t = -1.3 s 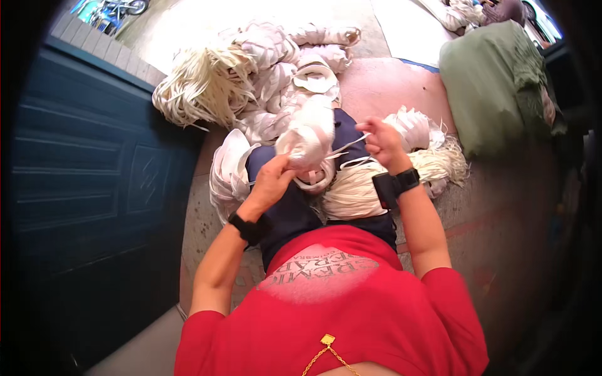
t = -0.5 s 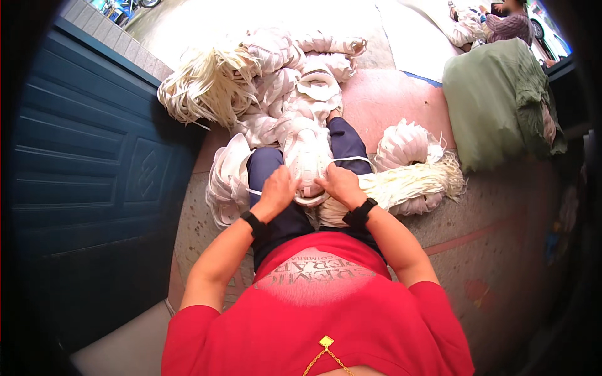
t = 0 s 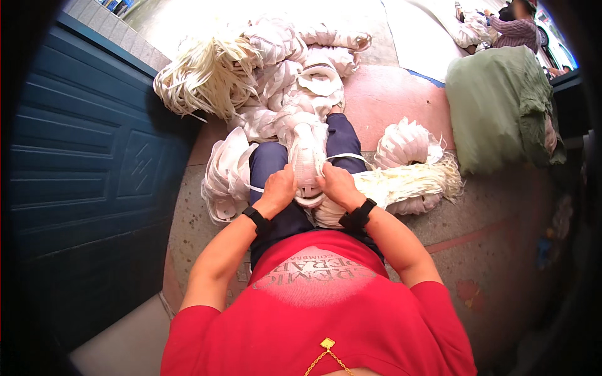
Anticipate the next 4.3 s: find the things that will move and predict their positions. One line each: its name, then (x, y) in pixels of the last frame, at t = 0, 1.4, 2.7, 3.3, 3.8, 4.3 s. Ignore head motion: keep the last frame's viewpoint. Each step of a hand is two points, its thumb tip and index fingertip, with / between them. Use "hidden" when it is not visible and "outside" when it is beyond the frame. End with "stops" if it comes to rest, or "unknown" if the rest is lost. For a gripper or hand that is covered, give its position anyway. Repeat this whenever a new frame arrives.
flat white shoelace: (345, 155) (338, 172) (309, 149) stops
left hand: (294, 176)/(288, 174) (324, 191)/(326, 192) (303, 150)/(299, 142) (306, 147)/(298, 145) (306, 146)/(299, 144) (302, 149)/(297, 145)
right hand: (317, 178)/(326, 173) (370, 119)/(363, 121) (318, 146)/(320, 148) (316, 143)/(317, 148) (316, 142)/(318, 145) (315, 145)/(313, 145)

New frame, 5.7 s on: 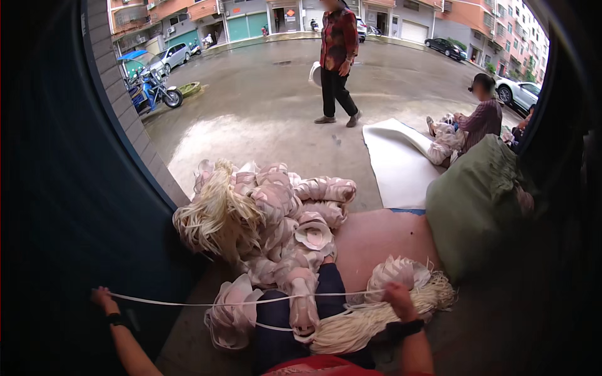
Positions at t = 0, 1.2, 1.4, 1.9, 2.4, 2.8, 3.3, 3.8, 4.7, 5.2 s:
flat white shoelace: (282, 298) (310, 294) (310, 293) (304, 294) (300, 295) (303, 295) (304, 296) (303, 298) (305, 292) (308, 291)
left hand: (100, 286)/(100, 284) (306, 297)/(308, 298) (305, 296)/(306, 297) (302, 295)/(302, 295) (288, 300)/(291, 307) (292, 294)/(290, 297) (301, 298)/(293, 299) (293, 304)/(295, 299) stops
right hand: (385, 287)/(383, 289) (316, 299)/(316, 300) (317, 295)/(319, 297) (309, 295)/(313, 296) (311, 300)/(316, 298) (315, 301)/(318, 299) (316, 300)/(319, 299) (315, 303)/(315, 300) (298, 301)/(301, 302) (302, 302)/(304, 303)

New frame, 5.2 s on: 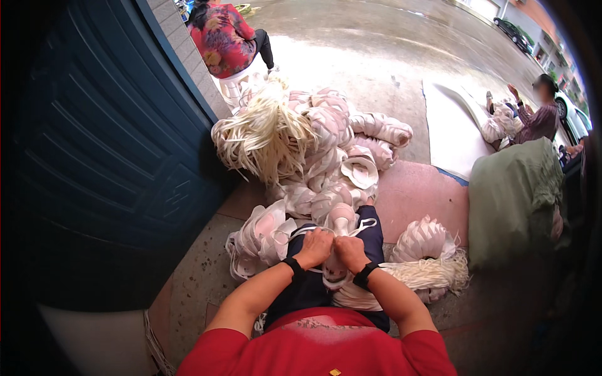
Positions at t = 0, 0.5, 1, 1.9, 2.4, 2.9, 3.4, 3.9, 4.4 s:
white and pink shoe upper: (337, 243) (342, 243) (344, 244) (344, 247) (358, 253) (358, 253) (345, 252) stops
flat white shoelace: (349, 233) (351, 232) (350, 234) (346, 233) (351, 238) (346, 236) (346, 234) (392, 235) (401, 233)
left hand: (331, 243)/(329, 241) (332, 239)/(329, 240) (331, 232)/(327, 235) (327, 246)/(331, 240) (356, 256)/(355, 255) (348, 244)/(348, 243) (330, 234)/(334, 229) (340, 220)/(341, 218) (351, 234)/(357, 228)
right hand: (339, 244)/(340, 245) (339, 242)/(341, 244) (341, 244)/(341, 244) (336, 241)/(340, 243) (364, 238)/(360, 239) (349, 240)/(342, 235) (357, 233)/(347, 233) (506, 163)/(493, 160) (553, 159)/(541, 150)

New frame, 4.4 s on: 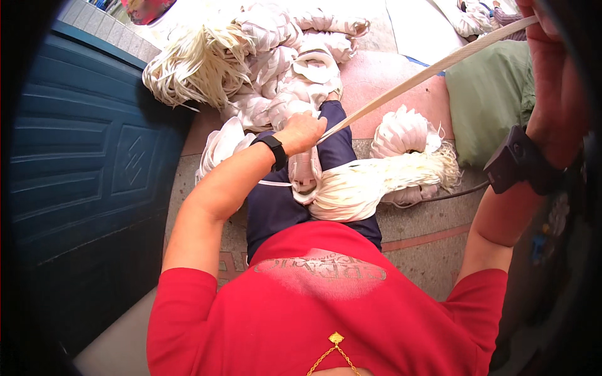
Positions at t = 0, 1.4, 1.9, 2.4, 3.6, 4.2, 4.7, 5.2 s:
flat white shoelace: (357, 115) (350, 125) (337, 99) (332, 141) (322, 139) (314, 142) (320, 118) (302, 138)
left hand: (312, 134)/(318, 126) (315, 131)/(326, 118) (316, 122)/(317, 111) (292, 138)/(291, 138) (297, 138)/(295, 142) (284, 138)/(284, 138) (279, 161)/(282, 159) (136, 97)/(137, 95)

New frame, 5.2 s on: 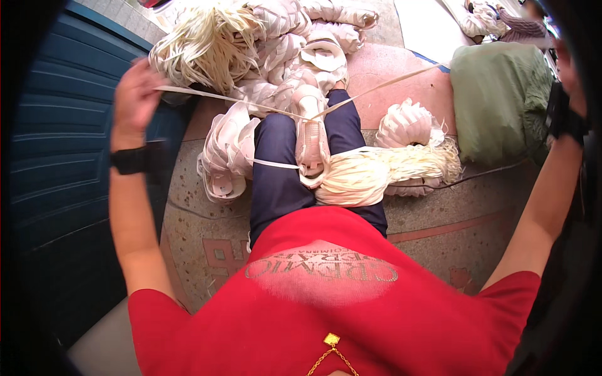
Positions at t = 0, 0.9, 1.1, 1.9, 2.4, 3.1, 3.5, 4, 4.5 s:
flat white shoelace: (313, 119) (311, 126) (308, 127) (309, 126) (311, 126) (315, 124) (319, 120) (320, 106) (353, 120)
left hand: (145, 70)/(146, 69) (294, 134)/(294, 141) (291, 135)/(288, 136) (294, 130)/(290, 134) (305, 133)/(295, 134) (306, 126)/(300, 120) (311, 120)/(305, 119) (315, 106)/(311, 106) (317, 113)/(315, 113)

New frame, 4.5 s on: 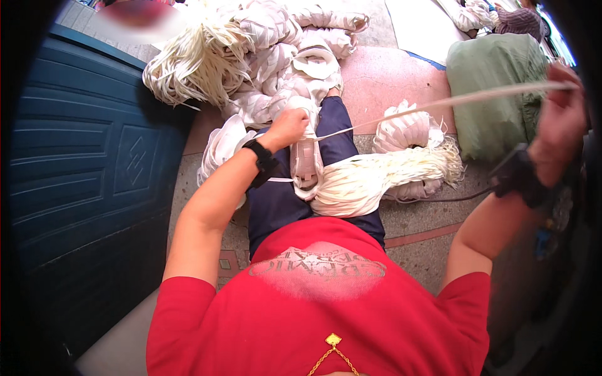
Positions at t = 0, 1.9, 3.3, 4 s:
flat white shoelace: (339, 133) (323, 124) (299, 140) (303, 139)
left hand: (308, 124)/(307, 124) (286, 113)/(290, 120) (279, 155)/(281, 153) (288, 150)/(289, 155)

